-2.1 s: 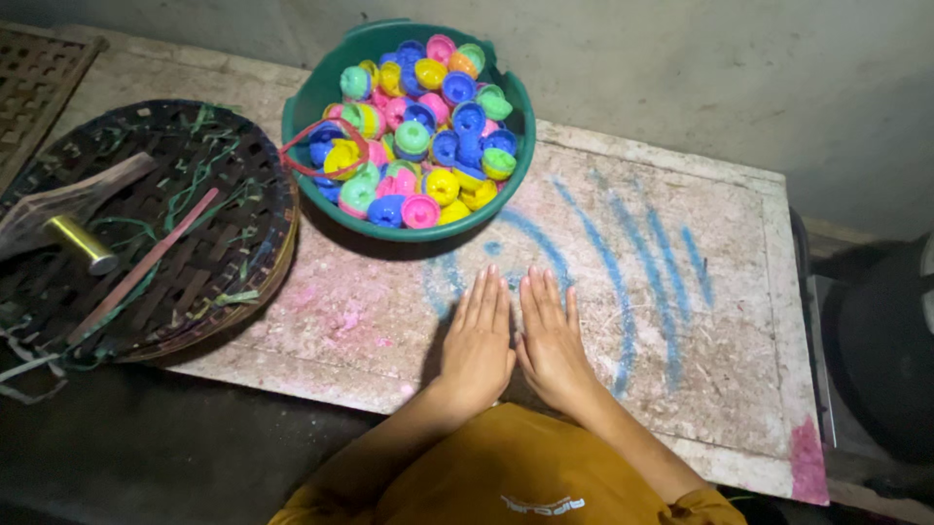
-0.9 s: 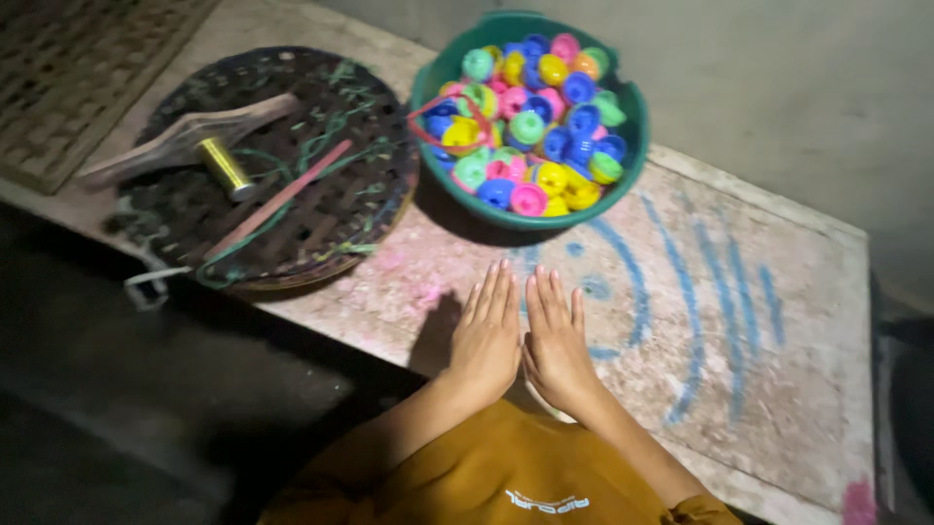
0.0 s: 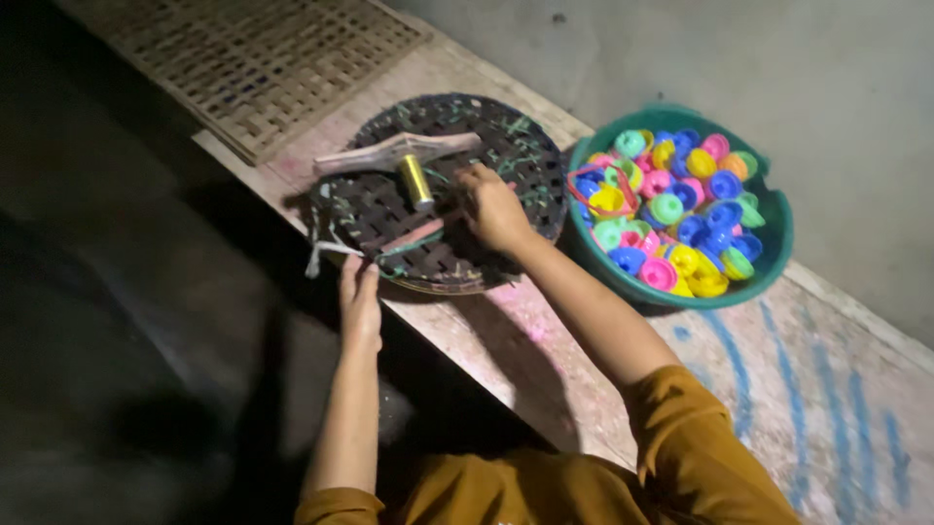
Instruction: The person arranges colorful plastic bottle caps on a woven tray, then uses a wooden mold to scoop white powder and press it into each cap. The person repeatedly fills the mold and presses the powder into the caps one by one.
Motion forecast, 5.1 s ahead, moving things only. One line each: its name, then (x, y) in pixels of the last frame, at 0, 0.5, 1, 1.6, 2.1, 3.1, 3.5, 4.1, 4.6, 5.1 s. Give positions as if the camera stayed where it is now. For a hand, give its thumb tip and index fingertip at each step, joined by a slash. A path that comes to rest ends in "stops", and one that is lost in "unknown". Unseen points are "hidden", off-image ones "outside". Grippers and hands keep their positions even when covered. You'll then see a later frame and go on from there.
small dark woven tray with green strings: (445, 190) (448, 177) (459, 169) (444, 230) (465, 242) (849, 338) (912, 414) (909, 447) stops
large woven tray with red loop handle: hidden hidden hidden (449, 222) (449, 222) (449, 222) (449, 222) (449, 222) (401, 210) (637, 214)
wooden press with brass cylinder: (401, 150) (408, 130) (430, 114) (578, 175) (595, 201) outside outside (927, 500) (638, 343) outside
reddish wooden stick: (426, 229) (483, 143) (470, 122) (588, 188) (602, 221) outside outside outside (644, 413) outside
left hand: (372, 267)/(359, 251) (372, 227)/(368, 222) (414, 207)/(377, 192) (371, 285)/(318, 283) (412, 308)/(399, 278) (729, 357)/(723, 317) (863, 417)/(835, 371) (663, 336)/(655, 319) (396, 294)/(386, 279) (513, 355)/(526, 321)
right hand: (463, 212)/(448, 188) (469, 152)/(455, 126) (471, 129)/(460, 103) (594, 231)/(605, 214) (602, 267)/(595, 231) (889, 512)/(908, 511) outside (824, 523)/(822, 519) (603, 397)/(608, 374) outside

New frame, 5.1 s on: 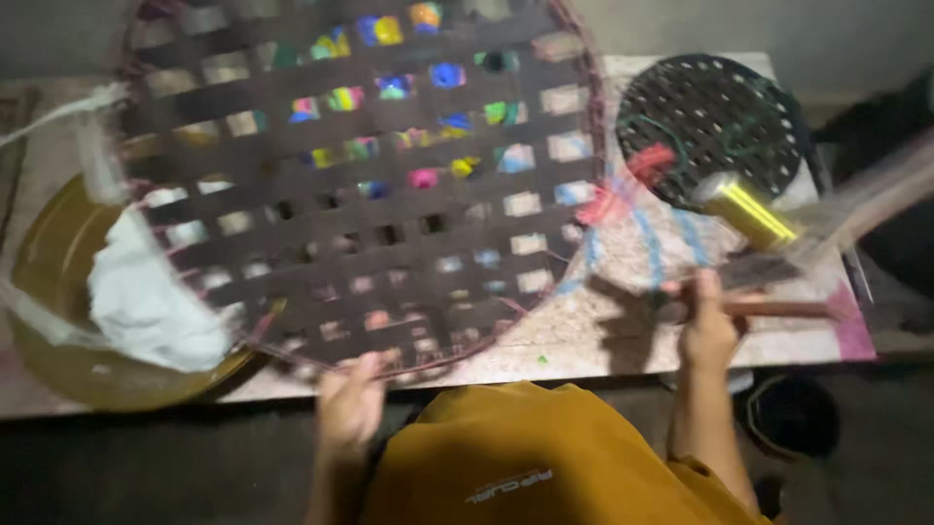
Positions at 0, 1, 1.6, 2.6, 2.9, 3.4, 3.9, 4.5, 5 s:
large woven tray with red loop handle: (362, 153) (588, 278) (606, 277) (593, 286) stops
wooden press with brass cylinder: (825, 233) (712, 158) (713, 154) (725, 187) stops
reddish wooden stick: (759, 309) (729, 168) hidden (752, 215) stops
yellow plastic cap: hidden hidden hidden hidden (468, 105) (487, 96) (590, 194) (574, 257) (554, 203)
yellow plastic cap: hidden hidden hidden hidden (398, 118) (398, 108) (569, 211) (579, 237) (539, 230)
blue plastic cap: hidden hidden hidden hidden hidden hidden hidden (544, 278) (523, 273)
left hand: (374, 355)/(364, 315) (567, 360)/(568, 367) (589, 377)/(580, 308) (456, 182)/(440, 142) (412, 123)/(407, 115) (378, 105)/(393, 116) (555, 260)/(543, 228) (562, 295)/(539, 242) (517, 255)/(507, 244)
right hand: (707, 275)/(685, 281) (720, 188)/(720, 195) (714, 149)/(725, 134) (465, 166)/(452, 130) (469, 118)/(467, 93) (500, 88)/(474, 87) (577, 207)/(566, 184) (559, 269)/(552, 255) (553, 203)/(544, 195)

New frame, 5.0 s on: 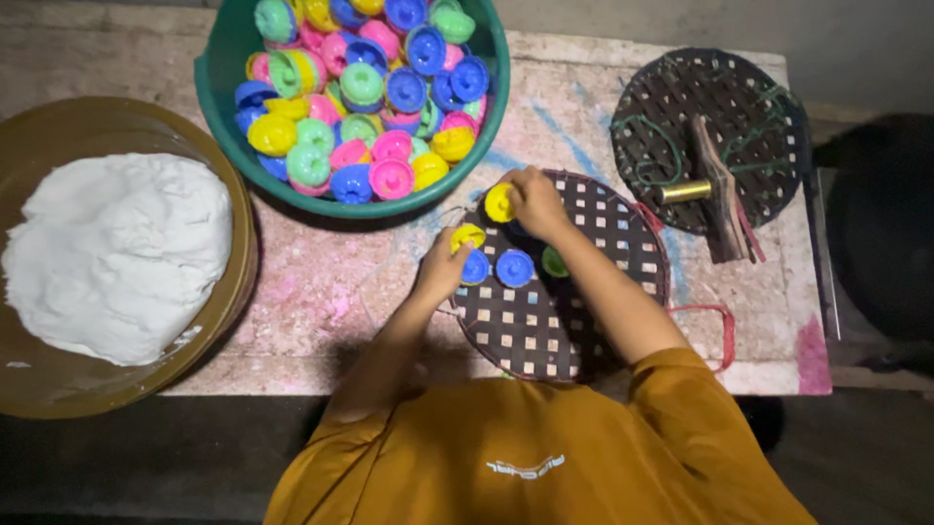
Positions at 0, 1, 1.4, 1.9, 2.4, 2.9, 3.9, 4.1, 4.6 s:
blue plastic cap: (519, 222) (523, 222) (526, 205) (526, 205) (524, 216) (514, 192) stops
green plastic cap: (556, 261) (556, 261) (556, 261) (556, 261) (556, 261) (556, 261) (576, 197) (565, 220) (543, 227)
blue plastic cap: (514, 267) (514, 267) (512, 269) (507, 256) (507, 256) (507, 256) (502, 265) (483, 315) (460, 327)
blue plastic cap: (473, 267) (481, 280) (474, 276) (480, 272) (505, 244) (522, 228) stops
yellow plastic cap: hidden hidden hidden hidden hidden hidden (506, 247) (489, 259) (489, 259)
left hand: (469, 246)/(461, 233) (475, 269)/(476, 261) (466, 268)/(463, 261) (469, 265)/(464, 259) (497, 236)/(490, 230) (521, 219)/(511, 210) (511, 288)/(506, 246) (492, 336)/(494, 296) (371, 210)/(353, 176)
right hand: (512, 195)/(504, 185) (526, 213)/(530, 202) (521, 250)/(518, 237) (526, 226)/(529, 215) (533, 205)/(533, 195) (558, 236)/(545, 215) (585, 201)/(586, 188) (581, 219)/(585, 204) (396, 208)/(382, 173)

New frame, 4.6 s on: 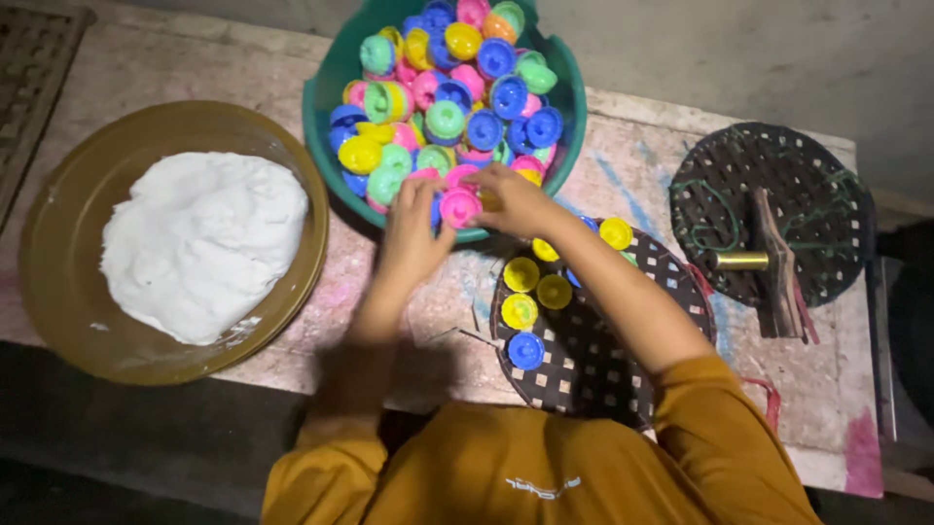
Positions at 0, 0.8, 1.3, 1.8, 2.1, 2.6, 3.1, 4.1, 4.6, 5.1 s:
yellow plastic cap: (520, 311) (520, 311) (520, 311) (520, 311) (520, 311) (520, 311) (520, 311) (520, 301) (435, 185) (470, 183)
pink plastic cap with pale rim: hidden hidden (528, 160) (563, 280) (563, 357) (544, 336) stops
pink plastic cap: hidden (484, 82) (541, 102) (552, 240) (562, 341) (572, 301) (609, 298) (620, 299) (620, 299) hidden
green plastic cap: hidden hidden (523, 144) (560, 259) (559, 336) (565, 311) stops
blue plastic cap: hidden (426, 149) (373, 97) (405, 149) (517, 317) (520, 325) (522, 331) (639, 252) stops
blue plastic cap: hidden (413, 168) (375, 135) (393, 184) (499, 338) (511, 363) (521, 385) stops
yellow plastic cap: hidden hidden (397, 94) (426, 146) (534, 312) hidden hidden hidden hidden hidden
left hand: (451, 218)/(442, 184) (420, 142)/(416, 121) (350, 107)/(365, 103) (378, 147)/(394, 137) (501, 321)/(525, 306) (530, 406)/(561, 395) (520, 301)/(520, 289) (527, 321)/(522, 276) (454, 214)/(437, 166) (463, 224)/(482, 150)
right hand: (471, 220)/(464, 185) (493, 139)/(474, 108) (549, 165)/(543, 121) (577, 277)/(562, 253) (578, 357)/(563, 331) (584, 293)/(586, 286) (615, 291)/(627, 275) (555, 288)/(549, 278) (540, 242)/(536, 234) (514, 195)/(503, 172)

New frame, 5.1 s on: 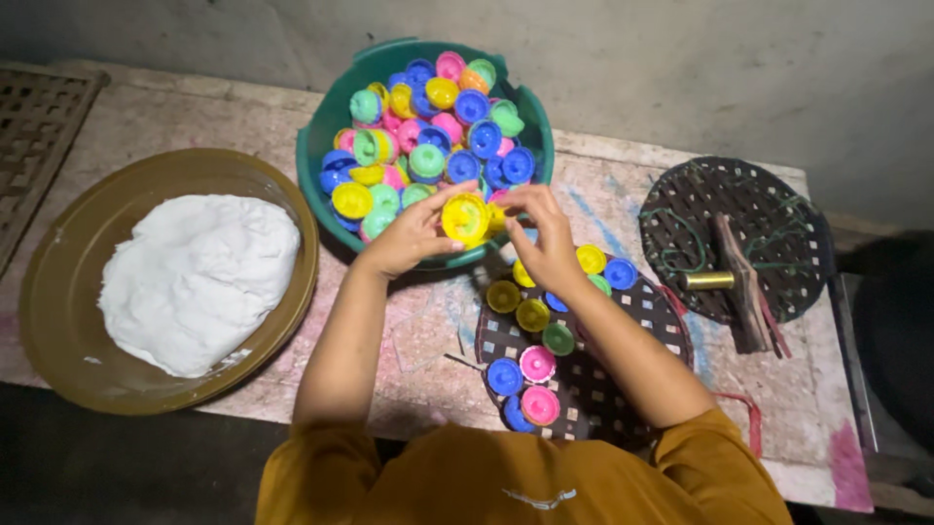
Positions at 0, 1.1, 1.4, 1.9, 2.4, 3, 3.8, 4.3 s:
yellow plastic cap: (466, 219) (444, 210) (449, 203) (429, 189) (431, 202) (440, 217) (466, 144) (558, 211)
left hand: (461, 253)/(476, 186) (449, 236)/(449, 182) (451, 233)/(453, 176) (437, 214)/(425, 161) (418, 212)/(431, 169) (425, 231)/(440, 182) (349, 163)/(415, 148) (459, 241)/(457, 224)
right hand: (507, 225)/(496, 204) (463, 231)/(453, 206) (457, 226)/(448, 208) (472, 213)/(451, 190) (457, 236)/(431, 198) (455, 242)/(428, 222) (476, 171)/(469, 145) (578, 228)/(574, 202)

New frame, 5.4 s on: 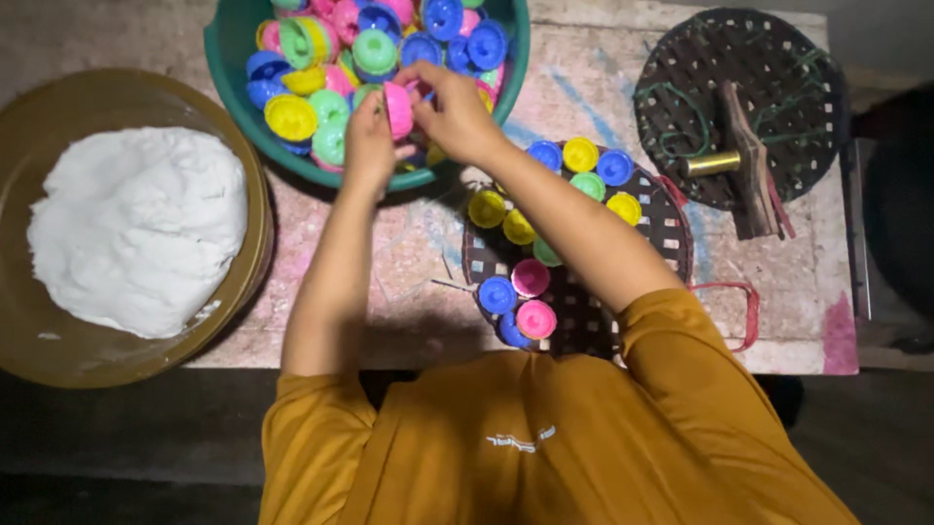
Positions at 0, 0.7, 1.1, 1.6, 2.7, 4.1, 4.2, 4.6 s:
pink plastic cap with pale rim: (530, 277) (530, 277) (530, 277) (534, 268) (508, 267) stops
pink plastic cap: (536, 319) (536, 319) (532, 321) (585, 290) hidden (567, 274) hidden hidden
blue plastic cap: (514, 330) (514, 330) (514, 330) (527, 335) (495, 317) stops
pink plastic cap: (397, 109) (480, 254) (493, 253) (486, 248) (486, 248) hidden hidden hidden
yellow plastic cap: hidden hidden hidden (550, 306) (528, 297) stops
stack of pink, yellow and green caps: hidden hidden hidden hidden hidden (486, 211) (484, 215) (463, 223)
left hand: (389, 102)/(399, 94) (413, 191)/(415, 169) (508, 301)/(514, 254) (532, 358)/(539, 292) (450, 182)/(423, 131) (483, 201)/(470, 183) (471, 203)/(469, 191) (475, 222)/(464, 196)
right hand: (403, 93)/(392, 74) (490, 251)/(488, 230) (541, 337)/(535, 326) (581, 301)/(578, 293) (539, 254)/(551, 215) (495, 236)/(504, 201) (509, 245)/(512, 210) (486, 235)/(498, 226)

